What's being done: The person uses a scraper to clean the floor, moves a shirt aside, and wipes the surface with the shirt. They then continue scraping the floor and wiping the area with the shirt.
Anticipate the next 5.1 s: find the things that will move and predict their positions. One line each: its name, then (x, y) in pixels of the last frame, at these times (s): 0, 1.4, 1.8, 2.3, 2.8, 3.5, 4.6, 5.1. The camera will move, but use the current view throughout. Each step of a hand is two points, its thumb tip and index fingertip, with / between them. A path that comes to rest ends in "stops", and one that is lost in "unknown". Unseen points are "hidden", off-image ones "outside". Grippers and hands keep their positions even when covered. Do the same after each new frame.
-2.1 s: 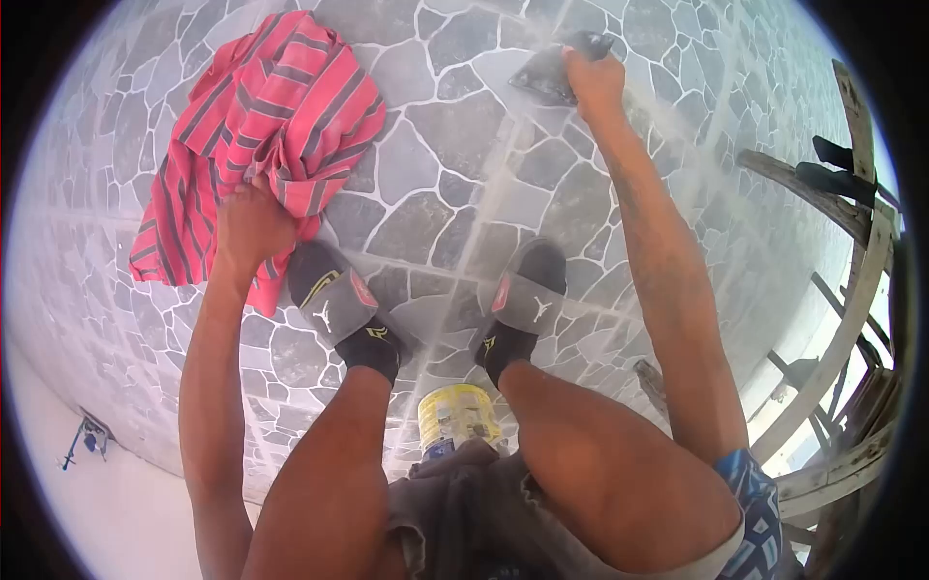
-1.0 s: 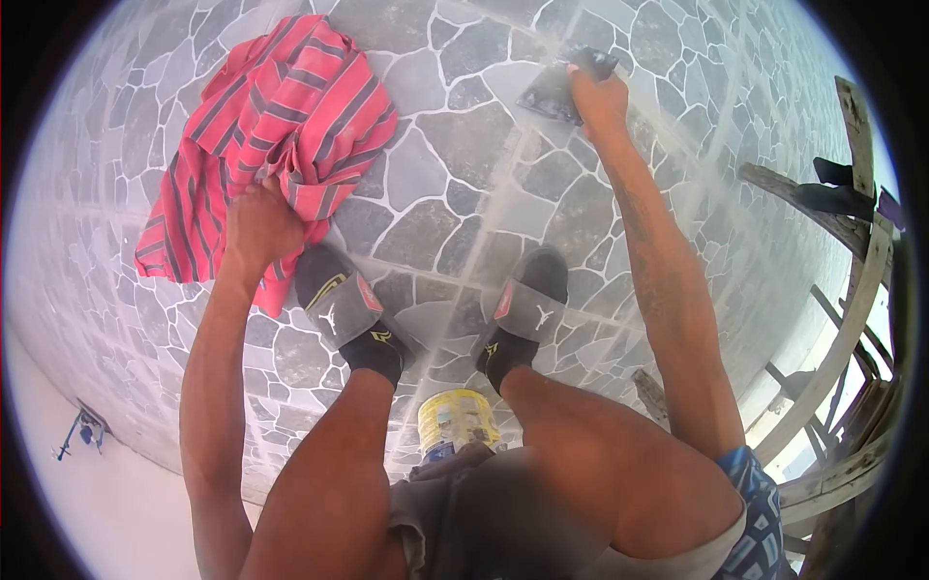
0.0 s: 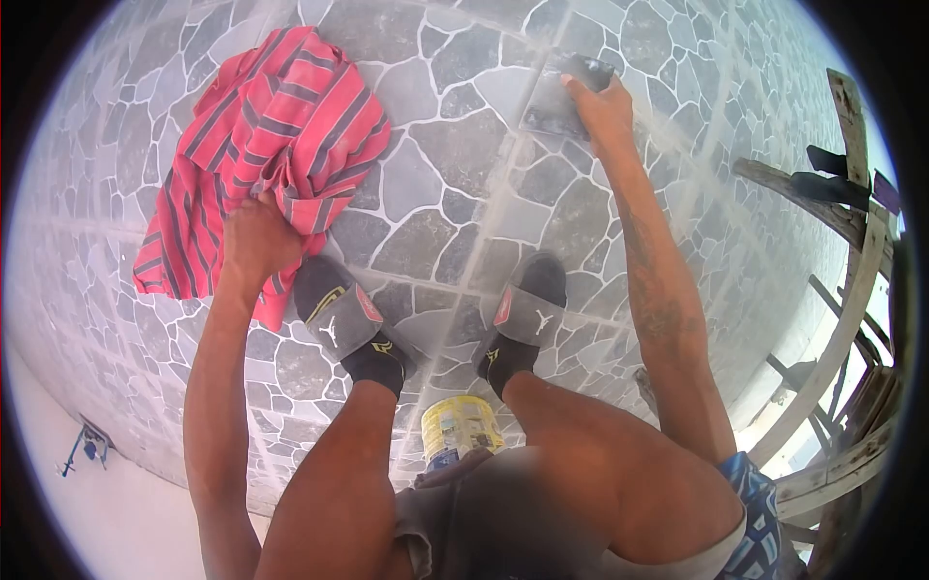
metal scraper: (562, 97) (565, 99) (567, 89) (583, 93) (566, 79) (567, 74) (545, 96) (560, 94)
right hand: (564, 78)/(581, 68) (571, 73)/(579, 65) (572, 74)/(579, 63) (581, 73)/(590, 64) (570, 64)/(580, 56) (566, 60)/(574, 56) (552, 79)/(564, 76) (565, 77)/(574, 71)

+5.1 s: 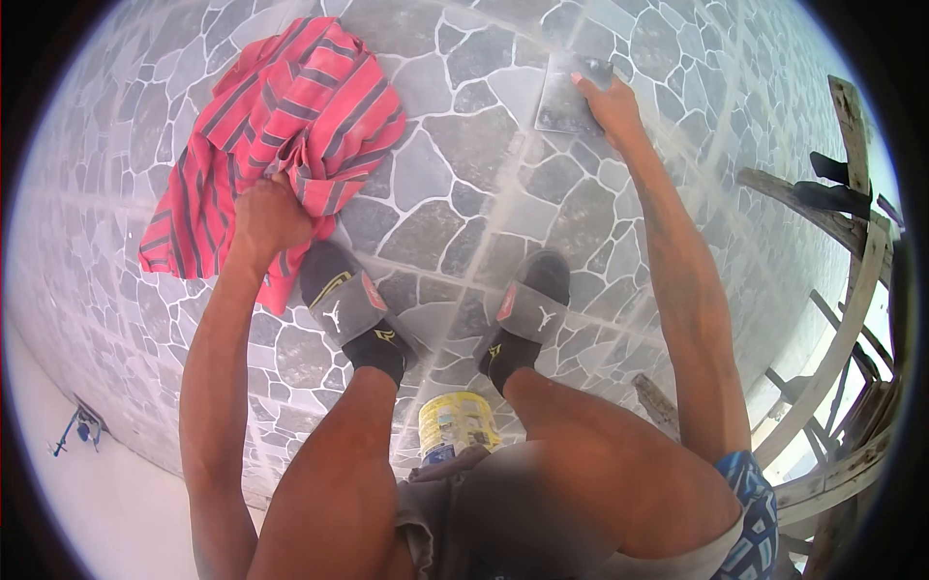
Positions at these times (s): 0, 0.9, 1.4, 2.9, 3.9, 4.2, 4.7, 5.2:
metal scraper: (570, 96) (547, 78) (544, 56) (539, 52) (587, 43) (597, 34) (593, 38) (565, 42)
left hand: (301, 203)/(275, 178) (300, 202)/(273, 178) (294, 207)/(277, 188) (295, 205)/(278, 187) (303, 205)/(279, 192) (308, 202)/(275, 185) (311, 201)/(282, 197) (309, 201)/(277, 185)
right hand: (575, 79)/(584, 74) (567, 99)/(553, 79) (567, 75)/(553, 57) (554, 64)/(548, 57) (572, 34)/(583, 26) (576, 24)/(582, 23) (571, 23)/(581, 28) (542, 33)/(557, 29)

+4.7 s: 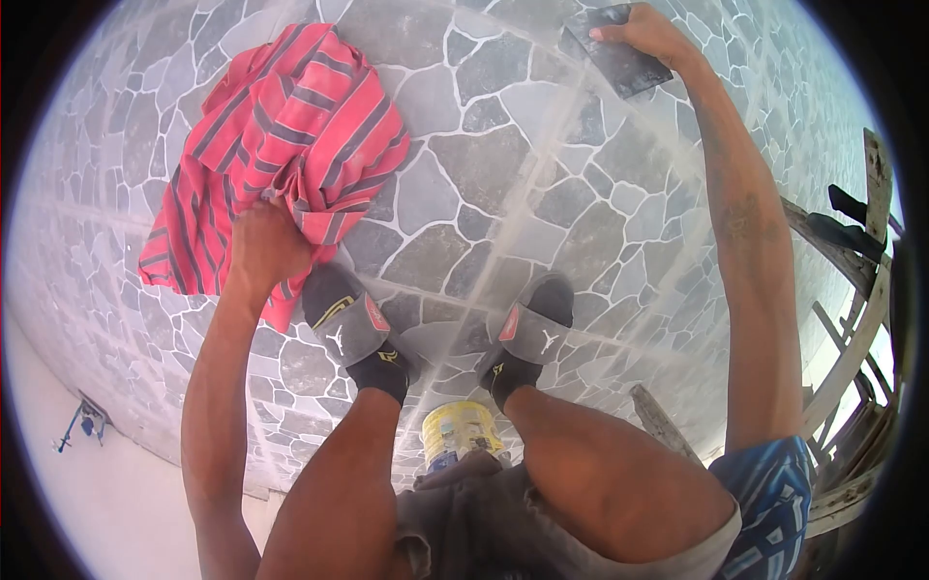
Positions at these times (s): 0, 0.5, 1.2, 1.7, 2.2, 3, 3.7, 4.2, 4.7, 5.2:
pink striped shirt: (280, 162) (280, 163) (288, 178) (403, 215) (384, 12) outside (348, 19) (161, 232) (220, 385) (232, 416)
metal scraper: (617, 52) (586, 56) (592, 280) (632, 299) (634, 324) (624, 344) (648, 353) (784, 529) (680, 558) (690, 566)
left hand: (311, 224)/(281, 218) (310, 224)/(276, 206) (343, 211)/(292, 162) (442, 340)/(476, 306) (519, 5)/outside (496, 64)/(486, 27) (387, 102)/(381, 65) (267, 334)/(241, 305) (283, 439)/(249, 408) (287, 462)/(253, 434)
right hand: (594, 35)/(603, 39) (562, 45)/(577, 39) (591, 274)/(599, 259) (630, 306)/(631, 297) (633, 335)/(634, 320) (625, 355)/(627, 344) (647, 356)/(648, 342) (779, 541)/(809, 514) (683, 564)/(698, 555) (687, 577)/(713, 557)

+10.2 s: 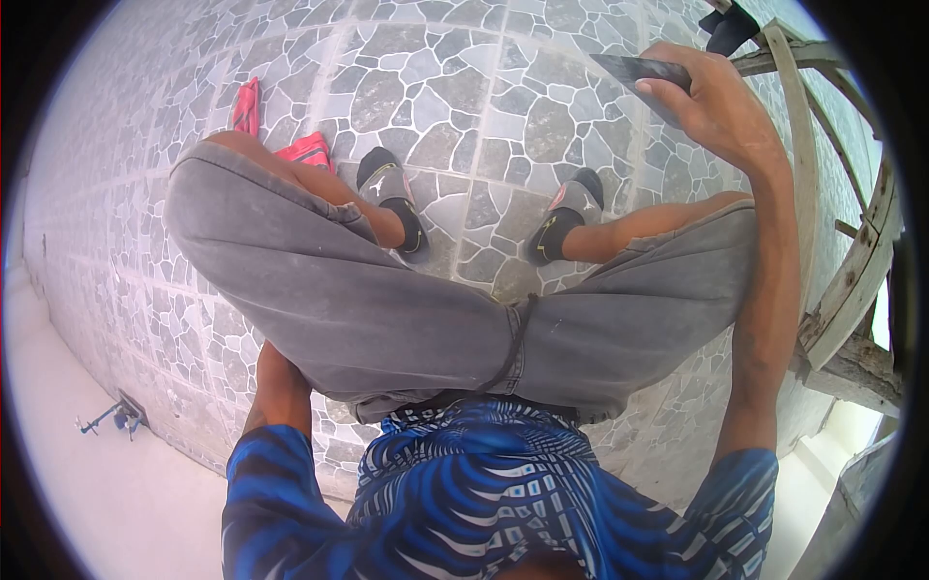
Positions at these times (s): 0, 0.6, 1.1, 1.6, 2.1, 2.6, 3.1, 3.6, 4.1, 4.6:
pink striped shirt: (302, 151) (303, 150) (248, 111) outside (484, 121) (494, 143) (497, 139) (494, 142) (493, 138) (488, 192)
metal scraper: (640, 75) (638, 74) (680, 108) (698, 119) (679, 135) (661, 114) (661, 116) (660, 117) (676, 134) (656, 127)
left hand: (310, 227)/(310, 214) (301, 217)/(304, 207) (202, 77)/(211, 71) unknown
right hand: (647, 78)/(657, 66) (646, 78)/(651, 64) (689, 120)/(688, 101) (710, 128)/(708, 114) (697, 154)/(692, 140) (676, 125)/(677, 114) (678, 125)/(677, 115) (677, 128)/(677, 117) (672, 135)/(668, 131) (680, 153)/(661, 108)

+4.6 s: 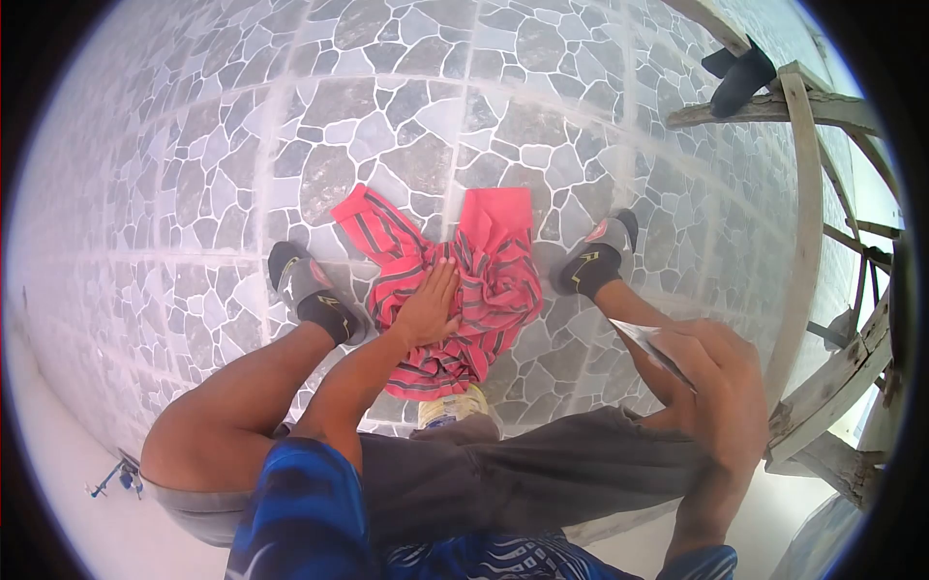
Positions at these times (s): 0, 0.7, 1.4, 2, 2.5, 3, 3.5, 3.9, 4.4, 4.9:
pink striped shirt: (457, 293) (470, 178) (447, 309) (468, 188) (451, 291) (451, 310) (453, 303) (451, 303) (449, 303) (459, 277)
metal scraper: (650, 348) (684, 341) (670, 392) (671, 364) (657, 407) (660, 414) (658, 407) (661, 400) (656, 415) (654, 405)
left hand: (462, 306)/(456, 261) (483, 123)/(467, 88) (458, 312)/(444, 273) (486, 118)/(468, 83) (465, 291)/(452, 249) (460, 322)/(445, 284) (466, 291)/(449, 246) unknown
right hand: (669, 376)/(663, 336) (697, 376)/(692, 333) (686, 422)/(689, 388) (680, 412)/(678, 360) (662, 441)/(673, 408) (669, 423)/(676, 412) (672, 417)/(676, 400) (677, 427)/(675, 397) (676, 432)/(679, 410) (669, 431)/(670, 401)

